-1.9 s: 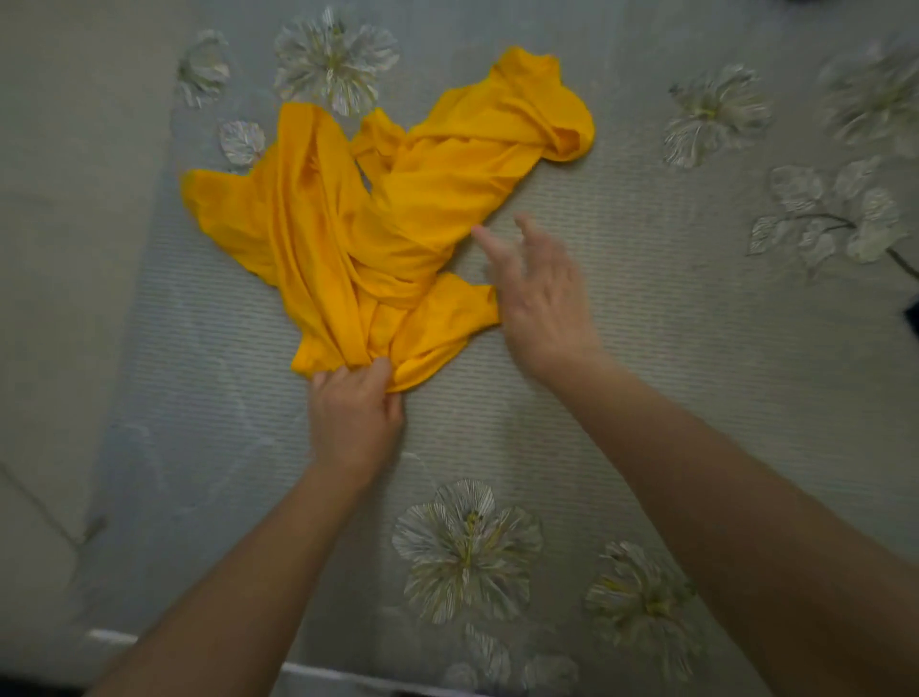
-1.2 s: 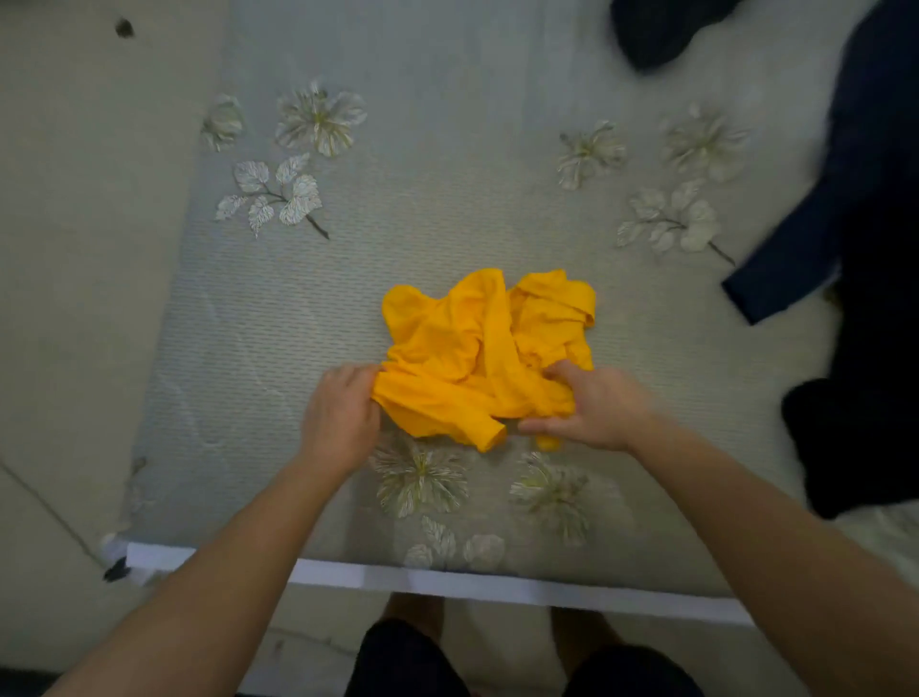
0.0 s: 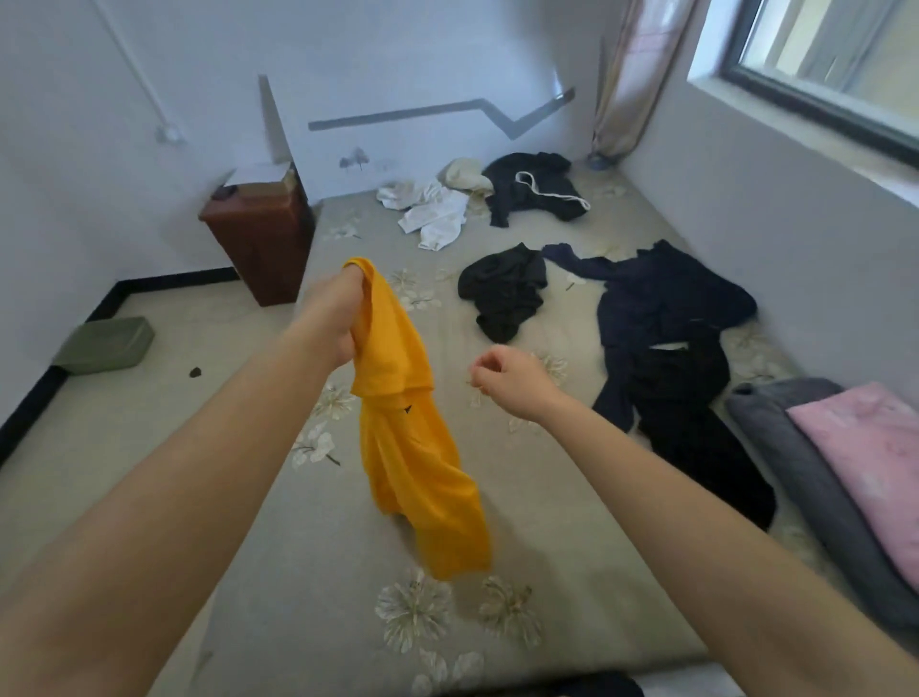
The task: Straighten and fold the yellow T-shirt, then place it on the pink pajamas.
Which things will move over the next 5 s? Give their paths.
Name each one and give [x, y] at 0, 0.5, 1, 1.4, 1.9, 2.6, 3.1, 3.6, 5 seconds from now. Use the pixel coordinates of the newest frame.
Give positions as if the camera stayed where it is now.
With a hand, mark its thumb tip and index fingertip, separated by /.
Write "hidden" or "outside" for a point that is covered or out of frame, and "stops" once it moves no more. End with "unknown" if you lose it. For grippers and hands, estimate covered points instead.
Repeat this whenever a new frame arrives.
yellow T-shirt: [406, 431] [435, 435] [497, 417] [488, 432] [450, 384] [412, 389] [434, 508] [429, 435] [450, 457]
left hand: [361, 271]/[368, 282] [325, 301]/[322, 304] [462, 397]/[439, 380] [426, 395]/[412, 401] [314, 284]/[335, 247] [307, 298]/[295, 296] [313, 521]/[325, 527] [317, 401]/[341, 395] [371, 568]/[374, 551]
right hand: [471, 371]/[472, 370] [482, 396]/[489, 399] [503, 357]/[510, 363] [554, 370]/[543, 366] [511, 344]/[487, 326] [528, 320]/[539, 309] [539, 511]/[546, 526] [537, 373]/[528, 378] [535, 557]/[541, 552]

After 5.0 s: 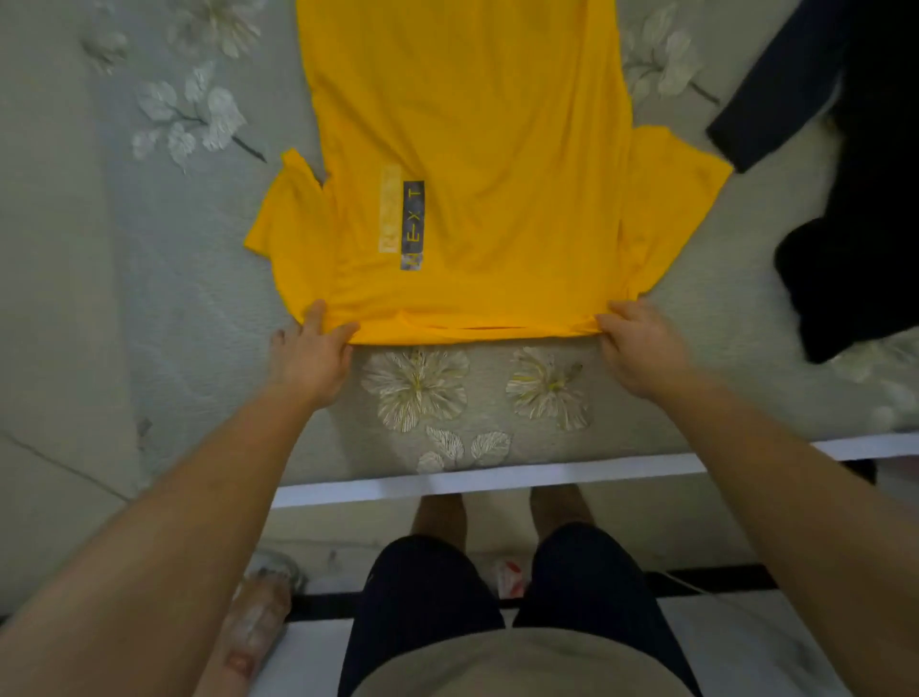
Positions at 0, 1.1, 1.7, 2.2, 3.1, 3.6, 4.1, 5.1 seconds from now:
yellow T-shirt: [474, 165] [481, 238] [476, 238] [472, 215] [514, 204] [478, 229] [471, 243] [490, 255]
left hand: [350, 343]/[351, 315] [333, 314]/[284, 289] [262, 275]/[241, 252] [436, 329]/[428, 258] [615, 331]/[598, 264] [451, 331]/[426, 289] [392, 389]/[411, 325] [360, 335]/[389, 309]
right hand: [600, 338]/[603, 325] [522, 344]/[522, 292] [499, 358]/[520, 287] [530, 324]/[539, 281] [743, 249]/[748, 245] [548, 370]/[532, 341] [565, 376]/[555, 317] [626, 317]/[607, 321]

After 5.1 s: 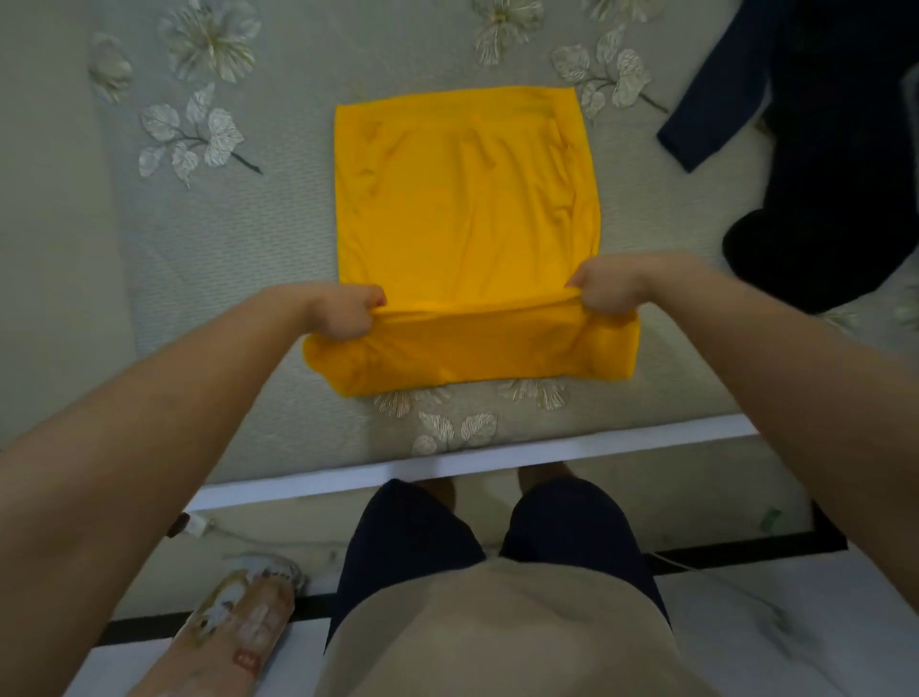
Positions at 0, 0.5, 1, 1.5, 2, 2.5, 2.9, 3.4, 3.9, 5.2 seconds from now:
yellow T-shirt: [468, 244] [465, 224] [466, 192] [466, 189] [466, 189] [466, 189] [461, 197] [457, 192] [396, 211] hidden
left hand: [356, 319]/[381, 297] [367, 205]/[379, 198] [355, 101]/[359, 75] [417, 165]/[388, 125] [452, 239]/[433, 198] [566, 293]/[558, 270] [579, 303]/[586, 287] [539, 264]/[541, 253] [342, 295]/[346, 295] unknown
right hand: [589, 294]/[575, 299] [572, 180]/[563, 176] [560, 83]/[557, 66] [524, 152]/[552, 109] [560, 229]/[582, 191] [610, 144]/[622, 154] [569, 136]/[587, 142] [566, 108]/[568, 92] [318, 110]/[352, 88] unknown

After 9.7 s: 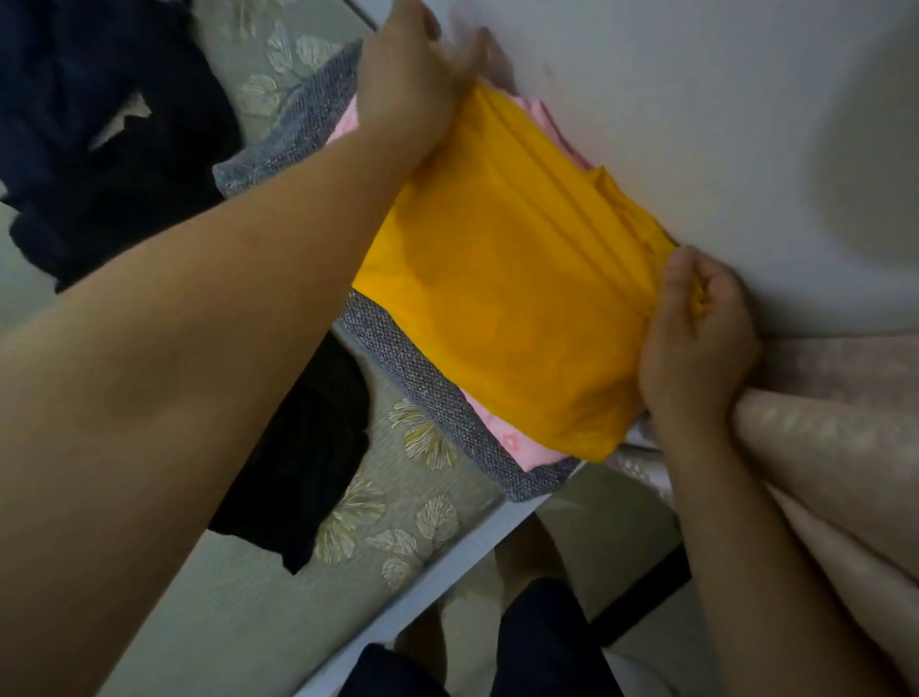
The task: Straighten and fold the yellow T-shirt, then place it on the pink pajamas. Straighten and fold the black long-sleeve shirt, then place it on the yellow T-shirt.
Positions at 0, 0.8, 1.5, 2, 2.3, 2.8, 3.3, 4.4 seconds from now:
yellow T-shirt: [524, 273] [489, 285] stops
black long-sleeve shirt: [244, 359] [244, 359] [244, 359] [191, 389] [72, 492] outside outside outside
left hand: [474, 28]/[435, 30] [476, 225]/[462, 158] [233, 579]/[233, 544] outside/[34, 696] outside unknown
right hand: [680, 255]/[688, 249] [468, 375]/[548, 270] [318, 525]/[263, 471] [71, 681]/[128, 580] outside unknown

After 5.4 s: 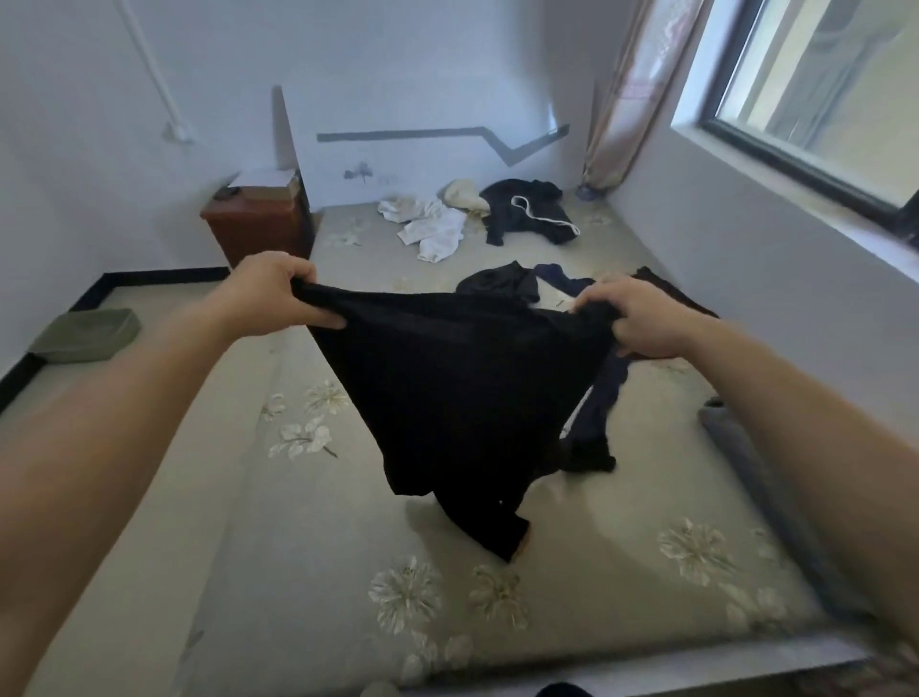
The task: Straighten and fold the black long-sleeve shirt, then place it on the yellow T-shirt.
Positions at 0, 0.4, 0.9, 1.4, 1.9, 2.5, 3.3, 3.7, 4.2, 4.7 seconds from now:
black long-sleeve shirt: [462, 395] [459, 439] [461, 502] [454, 543] [461, 538] [456, 521] [454, 490] [470, 495] [452, 389] [460, 427]
left hand: [343, 321]/[310, 308] [275, 354]/[271, 381] [266, 472]/[282, 459] [288, 563]/[304, 545] [278, 545]/[307, 531] [267, 496]/[264, 485] [291, 447]/[294, 434] [336, 511]/[329, 472] [279, 306]/[282, 294] [320, 354]/[325, 353]
right hand: [617, 330]/[566, 315] [541, 349]/[568, 378] [606, 470]/[596, 462] [586, 557]/[575, 553] [620, 555]/[613, 545] [636, 486]/[623, 485] [576, 443]/[576, 427] [580, 425]/[576, 412] [627, 312]/[615, 300] [592, 340]/[589, 339]

